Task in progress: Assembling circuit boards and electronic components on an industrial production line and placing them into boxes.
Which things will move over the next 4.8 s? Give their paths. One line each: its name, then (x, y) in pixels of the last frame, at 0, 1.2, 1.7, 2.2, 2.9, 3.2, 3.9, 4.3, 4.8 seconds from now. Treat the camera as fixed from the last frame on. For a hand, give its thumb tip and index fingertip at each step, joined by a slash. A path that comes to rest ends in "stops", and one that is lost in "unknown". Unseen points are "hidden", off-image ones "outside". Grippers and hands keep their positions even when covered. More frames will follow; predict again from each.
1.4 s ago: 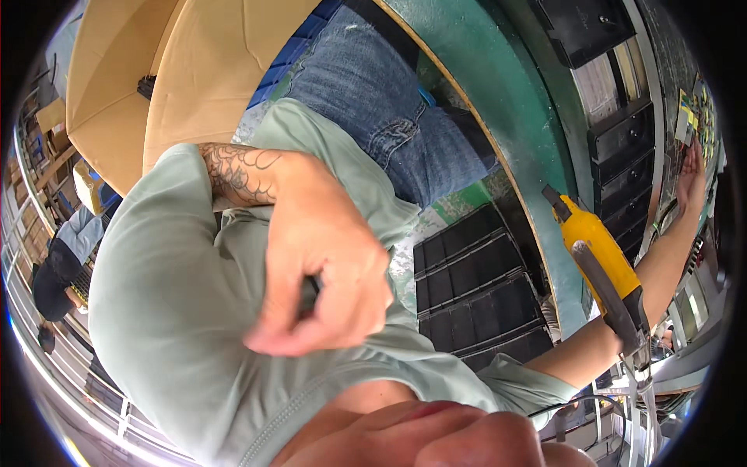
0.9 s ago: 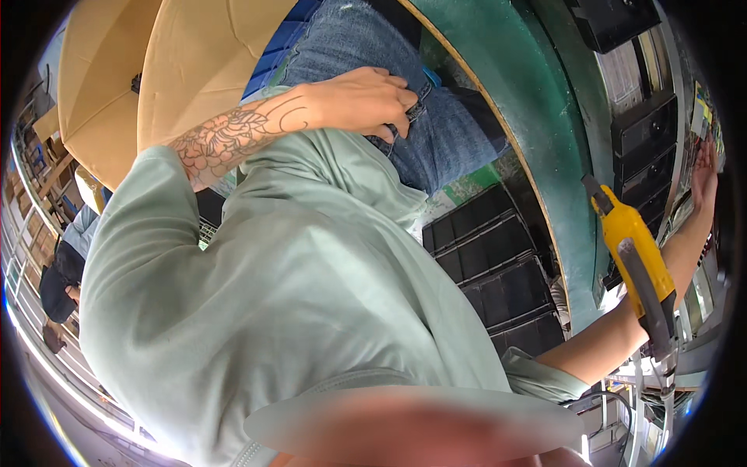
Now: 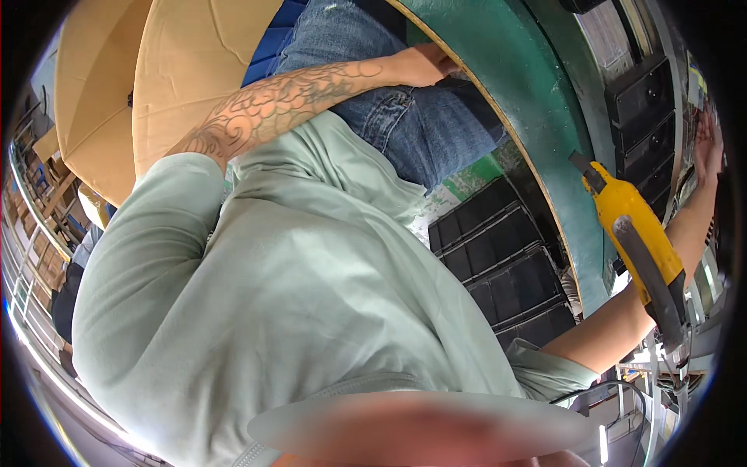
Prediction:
left hand: (454, 71)/(459, 70) (454, 55)/(448, 51) (443, 67)/(446, 55) (453, 71)/(452, 56) (457, 65)/(457, 51) (455, 64)/(455, 52) (46, 267)/(54, 272) (172, 430)/(163, 403) (437, 370)/(455, 361)

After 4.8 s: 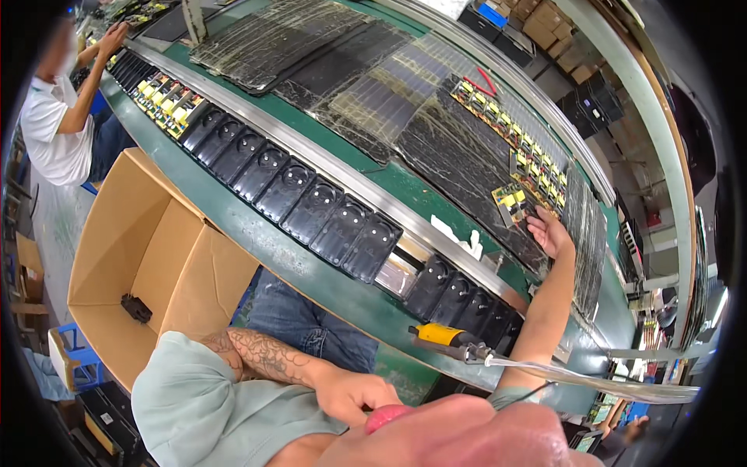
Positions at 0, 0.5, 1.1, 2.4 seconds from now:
small green circuit board with yellow components: (510, 203) (510, 203) (509, 198) (481, 231)
left hand: (370, 437)/(384, 437) (372, 426)/(372, 429) (359, 408)/(364, 407) (480, 232)/(483, 211)
right hand: (541, 208)/(535, 207) (537, 202)/(531, 203) (506, 209)/(514, 202) (479, 286)/(475, 277)

